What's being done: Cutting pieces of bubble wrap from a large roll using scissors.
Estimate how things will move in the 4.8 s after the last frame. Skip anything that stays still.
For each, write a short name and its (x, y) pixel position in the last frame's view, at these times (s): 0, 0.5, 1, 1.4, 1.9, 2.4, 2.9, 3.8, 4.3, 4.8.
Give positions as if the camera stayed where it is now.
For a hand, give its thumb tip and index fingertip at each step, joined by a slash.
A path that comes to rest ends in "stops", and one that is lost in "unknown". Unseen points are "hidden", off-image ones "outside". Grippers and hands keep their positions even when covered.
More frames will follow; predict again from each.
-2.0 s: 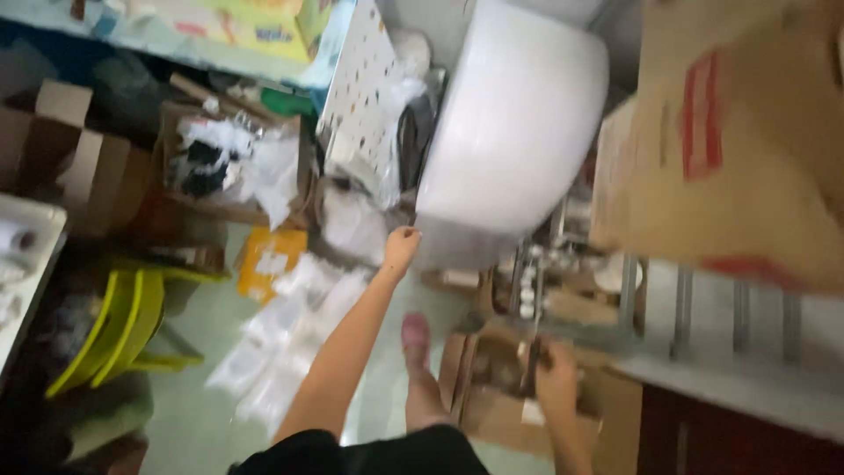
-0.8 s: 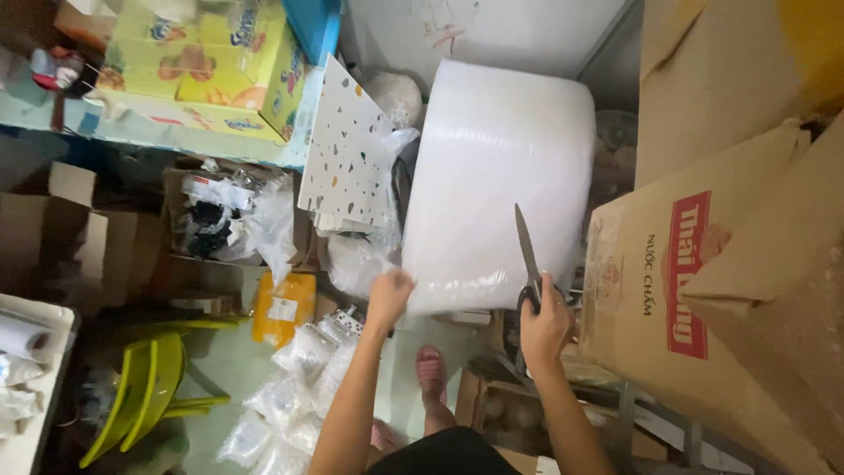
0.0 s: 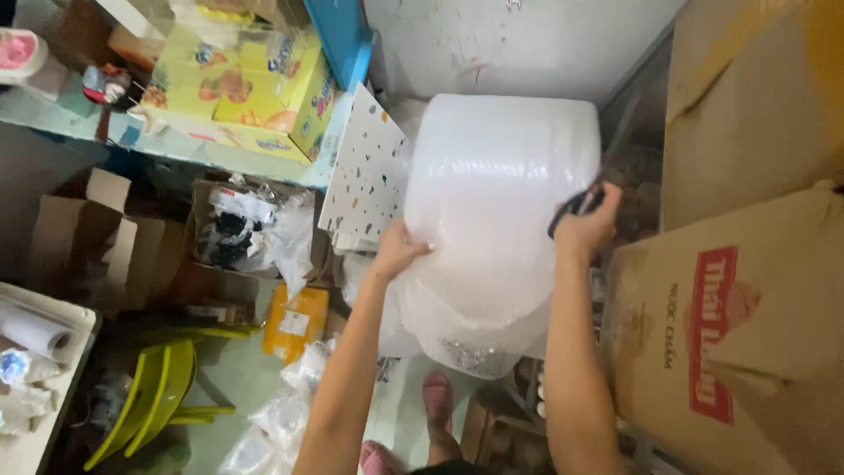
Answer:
black-handled scissors: (584, 201) (513, 263) (517, 265) (498, 299) (508, 442) (522, 433) (590, 472) outside outside outside
large bubble wrap roll: (501, 211) (464, 186) (469, 197) (485, 225) (487, 237) (479, 224) (479, 243) (496, 311) (501, 312) (480, 295)
left hand: (430, 247)/(420, 221) (434, 284)/(416, 251) (371, 347)/(335, 328) (345, 463)/(329, 444) outside (379, 416)/(409, 404) outside outside outside outside
right hand: (565, 204)/(600, 187) (499, 277)/(523, 256) (501, 268)/(525, 257) (487, 317)/(510, 302) (486, 459)/(489, 432) (512, 426)/(511, 418) (556, 461)/(558, 446) outside outside outside

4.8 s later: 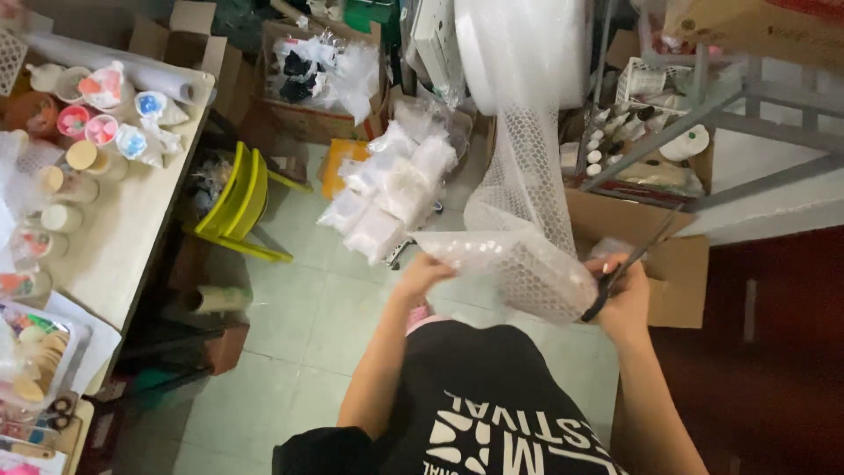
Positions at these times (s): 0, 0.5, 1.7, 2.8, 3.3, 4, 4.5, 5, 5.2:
black-handled scissors: (620, 270) (596, 263) (554, 232) (581, 207) (578, 191) (591, 199) (595, 198) (611, 181) (607, 182)
large bubble wrap roll: (525, 50) (517, 52) (532, 61) (546, 52) (505, 1) (541, 44) (562, 56) (580, 64) (587, 57)
left hand: (449, 264)/(450, 263) (408, 242)/(413, 231) (401, 222)/(401, 225) (419, 209)/(437, 210) (467, 211)/(489, 215) (415, 180)/(411, 183) (422, 182)/(411, 163) (427, 191)/(419, 179) (416, 216)/(416, 195)
right hand: (581, 287)/(610, 271) (566, 268)/(580, 264) (529, 232)/(542, 234) (557, 210)/(569, 208) (558, 189)/(549, 188) (560, 214)/(580, 203) (563, 221)/(584, 200) (578, 196)/(598, 181) (572, 197)/(595, 183)

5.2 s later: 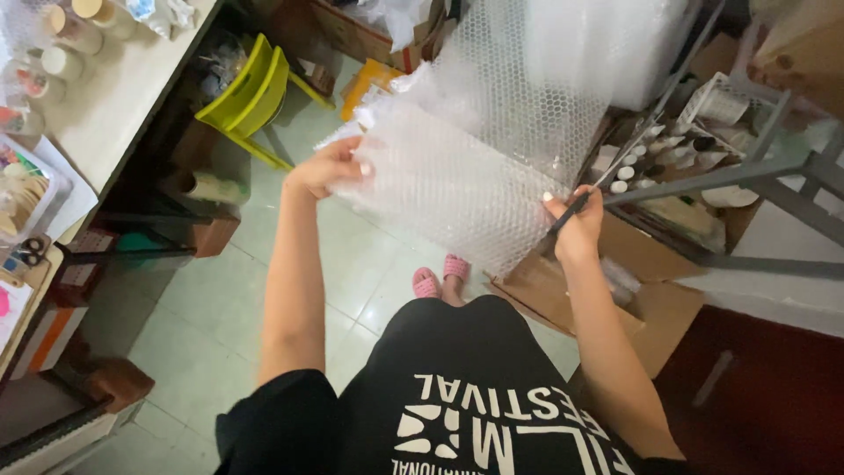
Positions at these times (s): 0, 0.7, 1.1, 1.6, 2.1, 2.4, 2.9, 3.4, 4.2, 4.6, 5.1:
black-handled scissors: (587, 195) (531, 188) (549, 210) (557, 201) (559, 199) (557, 196) (549, 198) (541, 207) (547, 207) (546, 214) (522, 207)
large bubble wrap roll: (613, 46) (607, 23) (609, 20) (622, 18) (615, 13) (620, 8) outside outside stops
left hand: (368, 172)/(381, 147) (406, 219)/(380, 182) (398, 238)/(351, 186) (388, 242)/(341, 189) (385, 243)/(336, 194) (381, 242)/(333, 193) (377, 237)/(330, 190) (500, 201)/(531, 211) (492, 187)/(490, 190) (504, 201)/(502, 198) (515, 213)/(511, 212)
right hand: (546, 200)/(574, 192) (495, 190)/(521, 187) (536, 223)/(531, 214) (562, 217)/(537, 211) (566, 211)/(544, 211) (564, 210)/(542, 209) (555, 213)/(538, 213) (539, 222)/(528, 219) (543, 210)/(541, 228) (541, 216)/(545, 236) (519, 205)/(527, 233)

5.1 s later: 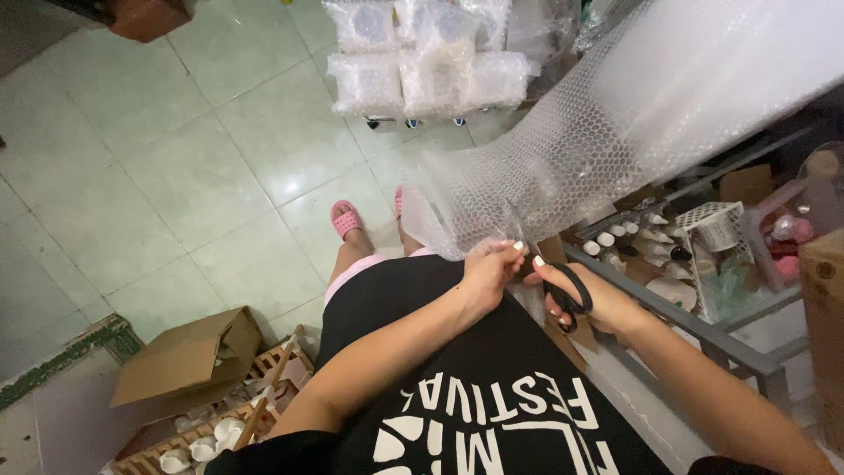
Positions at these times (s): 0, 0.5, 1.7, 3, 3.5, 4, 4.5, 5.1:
black-handled scissors: (541, 264) (528, 235) hidden (542, 197) (811, 86) outside outside (781, 130)
large bubble wrap roll: (725, 73) (725, 73) (725, 73) (725, 73) (725, 73) outside (832, 8) (811, 41)
left hand: (518, 248)/(513, 244) (518, 261)/(511, 258) outside outside outside outside outside outside
right hand: (542, 264)/(526, 287) (516, 216)/(520, 251) unknown

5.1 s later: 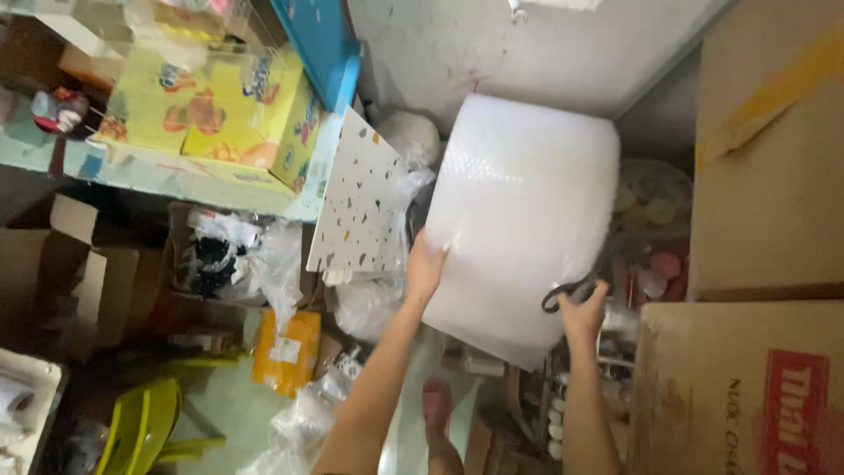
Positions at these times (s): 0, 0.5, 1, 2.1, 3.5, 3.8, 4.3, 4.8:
black-handled scissors: (580, 285) (580, 342) (562, 448) outside outside outside outside outside
large bubble wrap roll: (521, 227) (530, 224) (536, 242) (555, 365) (533, 330) (534, 326) (529, 328) (538, 327)
left hand: (446, 256)/(430, 233) (467, 339)/(456, 328) outside/(427, 471) outside outside outside outside outside
right hand: (561, 299)/(597, 285) (562, 347)/(589, 343) (545, 473)/(562, 447) outside outside outside outside outside

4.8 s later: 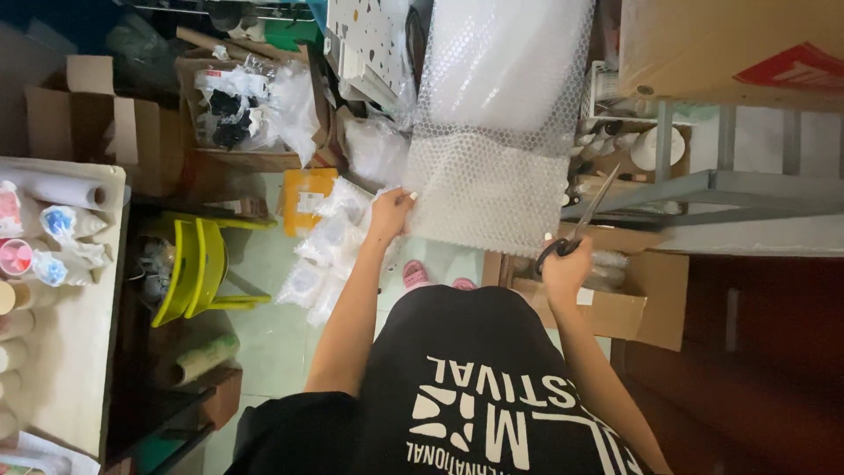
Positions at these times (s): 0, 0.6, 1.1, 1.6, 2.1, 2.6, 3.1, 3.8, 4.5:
black-handled scissors: (575, 235) (523, 197) (527, 178) (489, 150) (460, 154) (490, 197) (495, 198) (512, 174) (491, 170)
large bubble wrap roll: (508, 66) (499, 46) (517, 19) (528, 5) (521, 19) stops
left hand: (413, 198)/(412, 202) (381, 199)/(379, 200) (348, 163)/(340, 155) (404, 235)/(426, 230) (428, 173)/(413, 158) (422, 164)/(399, 158) (445, 182)/(410, 175) (453, 181)/(417, 177) (455, 181)/(420, 181)
right hand: (548, 237)/(569, 244) (507, 196)/(514, 197) (501, 185)/(515, 177) (454, 157)/(478, 144) (428, 171)/(452, 153) (482, 216)/(485, 196) (481, 197)/(488, 214) (501, 174)/(508, 203) (477, 166)/(497, 204)

